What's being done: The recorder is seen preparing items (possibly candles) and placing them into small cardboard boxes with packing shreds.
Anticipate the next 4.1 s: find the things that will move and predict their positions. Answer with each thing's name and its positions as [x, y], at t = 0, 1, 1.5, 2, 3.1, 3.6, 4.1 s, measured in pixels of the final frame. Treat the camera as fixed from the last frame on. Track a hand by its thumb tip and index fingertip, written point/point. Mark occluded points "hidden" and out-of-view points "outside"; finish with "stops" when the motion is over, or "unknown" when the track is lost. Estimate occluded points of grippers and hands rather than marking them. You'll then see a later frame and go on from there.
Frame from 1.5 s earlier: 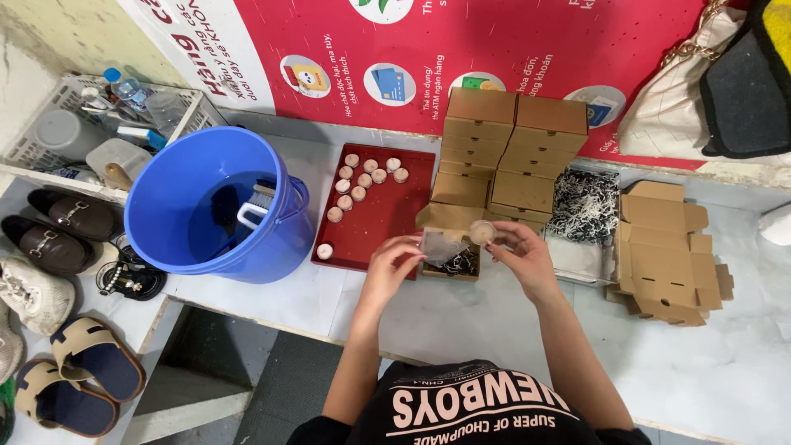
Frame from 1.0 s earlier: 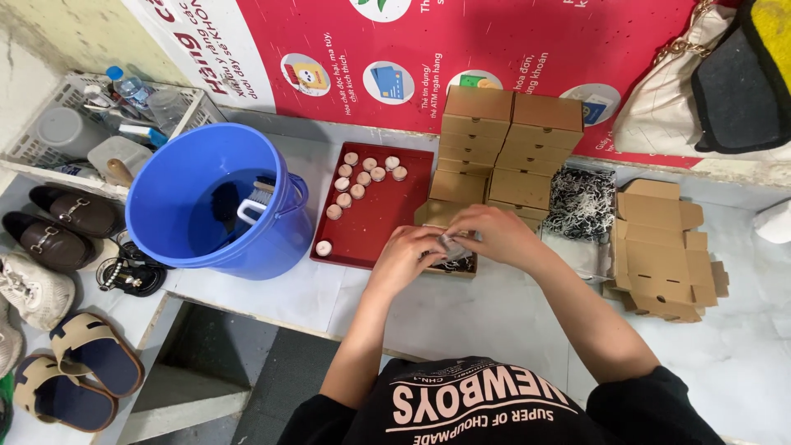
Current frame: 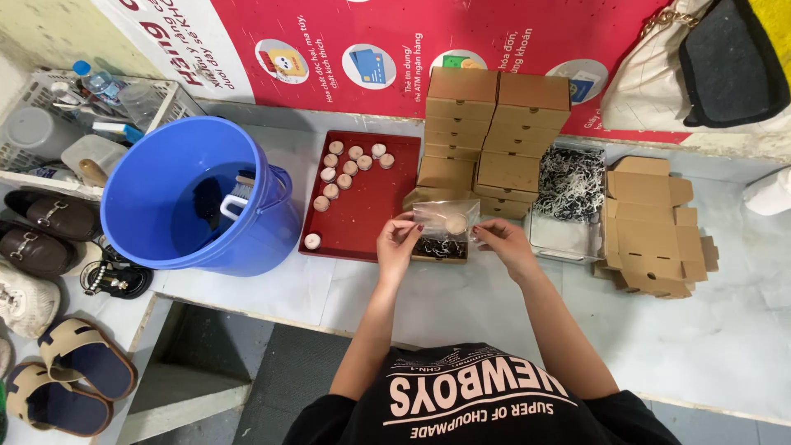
small brown cardboard box: [440, 242] [437, 245] [449, 235] [467, 229] [460, 229] [453, 223] [433, 171]
pinkish tealight candle: [455, 224] [440, 249] [458, 238] [474, 232] hidden hidden hidden
small clear plastic bag: [445, 219] [435, 248] [448, 237] [462, 231] [454, 236] hidden hidden
left hand: [418, 227]/[412, 225] [430, 272]/[408, 231] [448, 272]/[409, 211] [464, 263]/[423, 203] [455, 251]/[424, 198] [431, 232]/[415, 200] [410, 175]/[400, 161]
right hand: [478, 230]/[473, 229] [463, 247]/[462, 233] [489, 216]/[475, 217] [504, 207]/[507, 198] [520, 222]/[499, 205] [471, 251]/[470, 219] [510, 209]/[541, 174]

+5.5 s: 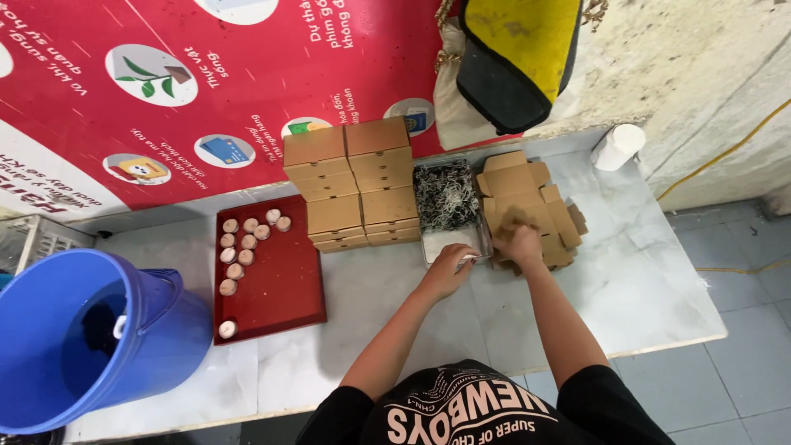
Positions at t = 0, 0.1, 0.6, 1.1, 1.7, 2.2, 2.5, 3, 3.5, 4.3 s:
fold-up brown cardboard box: [525, 213] [527, 212] [534, 210] [493, 226] [365, 304] [371, 309] [373, 307] [373, 309] [367, 302] [368, 298]
left hand: [472, 264]/[477, 255] [479, 259]/[485, 251] [513, 255]/[507, 236] [464, 257]/[456, 238] [348, 328]/[334, 314] [369, 349]/[339, 305] [369, 339]/[346, 298] [373, 365]/[343, 299] [369, 340]/[346, 304] [365, 338]/[361, 332]
right hand: [493, 239]/[508, 228] [497, 238]/[505, 230] [515, 233]/[515, 231] [484, 277]/[477, 263] [401, 303]/[398, 286] [406, 308]/[392, 283] [402, 325]/[379, 283] [400, 325]/[379, 281] [391, 312]/[384, 275] [402, 303]/[399, 295]

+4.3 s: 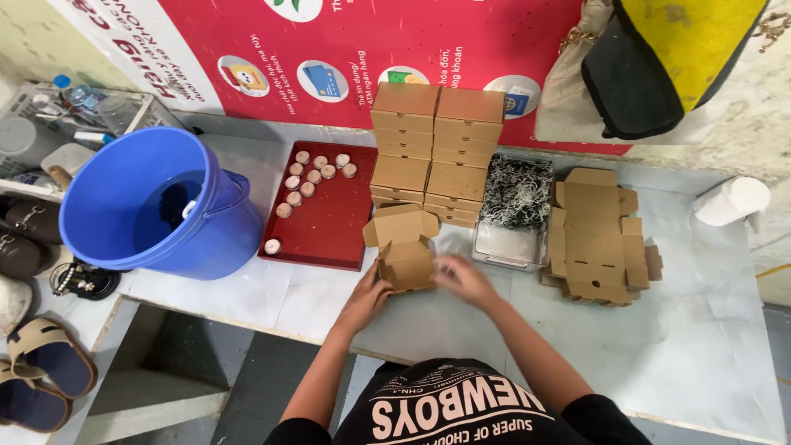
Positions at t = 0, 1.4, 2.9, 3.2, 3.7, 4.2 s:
bunch of tan and white paper shreds: hidden [574, 184] [396, 256] [408, 265] stops
left hand: [390, 296]/[388, 289] [507, 219]/[503, 206] [386, 269]/[388, 257] [389, 273]/[390, 259] [422, 286]/[410, 273] [400, 277]/[400, 263]
right hand: [437, 277]/[436, 268] [595, 177]/[581, 171] [409, 274]/[399, 261] [426, 269]/[419, 267] stops

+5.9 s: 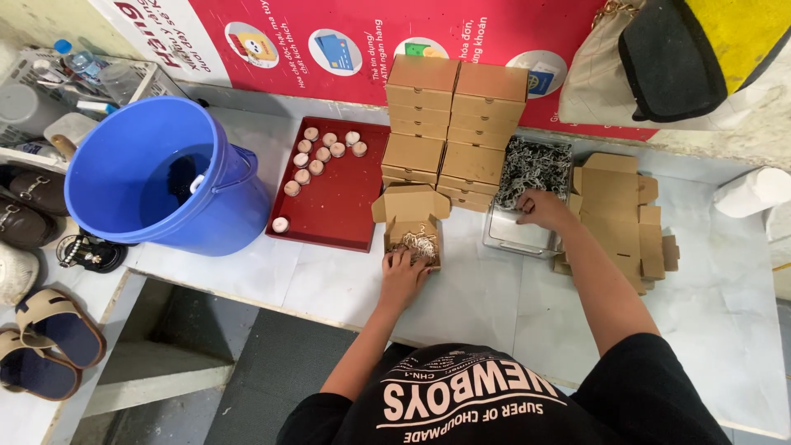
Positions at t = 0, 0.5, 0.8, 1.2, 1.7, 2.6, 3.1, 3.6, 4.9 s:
fold-up brown cardboard box: [413, 232] [414, 236] [412, 239] [413, 241] [415, 243] [416, 220] [410, 211] stops
bunch of tan and white paper shreds: [419, 245] [417, 248] [415, 252] [416, 251] [417, 251] [417, 227] stops
small clear plastic bag: hidden [520, 199] [484, 201] [428, 215] [434, 224] [463, 219] [462, 228] [459, 232] [394, 238]
left hand: [429, 271]/[426, 259] [421, 270]/[385, 221] [418, 278]/[391, 231] [413, 276]/[395, 234] [412, 278]/[393, 229] [379, 237]/[382, 217] [382, 217]/[383, 219] [384, 217]/[388, 216] [371, 207]/[397, 227]
right hand: [517, 225]/[520, 210] [537, 201]/[538, 197] [501, 210]/[497, 207] [442, 217]/[440, 216] [446, 221]/[442, 218] [473, 224]/[471, 220] [476, 234]/[469, 230] [472, 244]/[467, 241] [404, 234]/[401, 233]

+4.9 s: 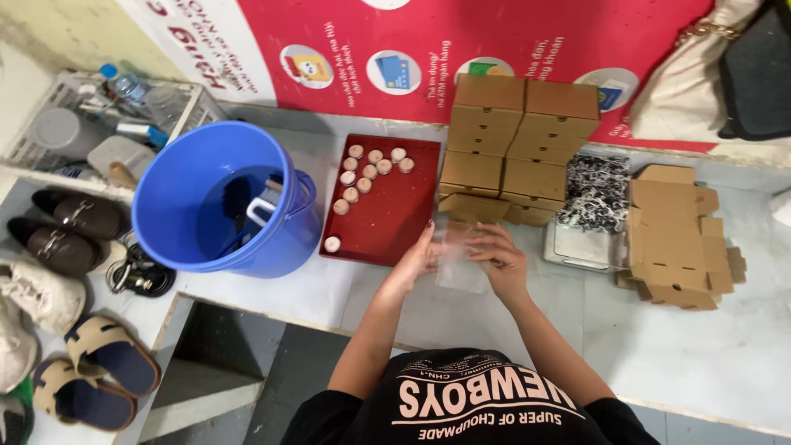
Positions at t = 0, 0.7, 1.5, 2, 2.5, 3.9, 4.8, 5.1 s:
small clear plastic bag: [460, 257] [423, 233] [406, 236] [440, 251] [459, 257] [365, 220] [480, 243] [479, 245]
white tealight candle: [332, 245] [332, 245] [332, 245] hidden hidden [417, 243] [470, 219] [475, 224]
left hand: [432, 226]/[458, 245] [408, 231]/[405, 220] [405, 245]/[407, 241] [344, 242]/[341, 231] [382, 233]/[386, 224] [355, 230]/[351, 226] [464, 252]/[465, 244] [462, 248]/[468, 241]
right hand: [472, 253]/[471, 253] [439, 231]/[436, 220] [418, 250]/[417, 235] [454, 258]/[445, 245] [472, 258]/[467, 245] [416, 254]/[417, 235] [481, 228]/[472, 203] [492, 232]/[472, 217]

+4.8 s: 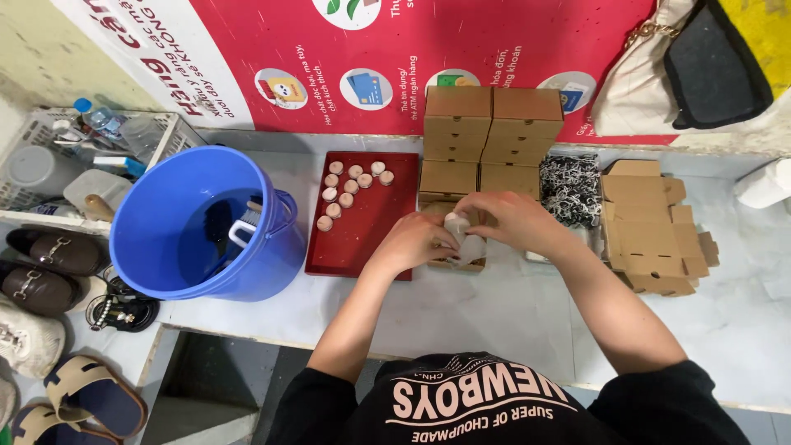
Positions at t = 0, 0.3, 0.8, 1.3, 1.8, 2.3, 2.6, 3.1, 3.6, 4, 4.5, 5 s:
fold-up brown cardboard box: [459, 247] [459, 247] [459, 247] [459, 247] [459, 247] [459, 247] [455, 239] [456, 244] [459, 236] [460, 241] [456, 229] [460, 228]
bunch of tan and white paper shreds: [455, 250] [455, 250] [455, 250] [455, 250] [455, 250] [455, 250] [458, 240] [458, 242] [458, 228] [459, 236] [453, 228] hidden
small clear plastic bag: [467, 247] [466, 249] [463, 257] [467, 243] [463, 218] [459, 243] [453, 248] [455, 253] [458, 241] [459, 247] [452, 239] [453, 248]
white tealight candle: [455, 224] [460, 229] [464, 226] [467, 223] [469, 221] [466, 249] [460, 251] [462, 260] [464, 243] [465, 252] [460, 241] hidden
left hand: [452, 256]/[453, 249] [450, 252]/[455, 246] [459, 238]/[453, 228] [457, 245]/[454, 235] [430, 219]/[428, 220] [437, 240]/[433, 238] [434, 251]/[422, 234] [453, 280]/[426, 236] [447, 273]/[421, 215] [450, 277]/[417, 221] [442, 263]/[409, 212] [438, 256]/[414, 209]
right hand: [466, 232]/[456, 208] [477, 235]/[457, 222] [479, 218]/[471, 220] [472, 216]/[469, 220] [492, 227]/[484, 227] [482, 251]/[486, 254] [473, 253]/[489, 250] [478, 253]/[486, 235] [503, 218]/[491, 212] [501, 209]/[503, 205] [507, 221]/[490, 208] [504, 226]/[490, 204]

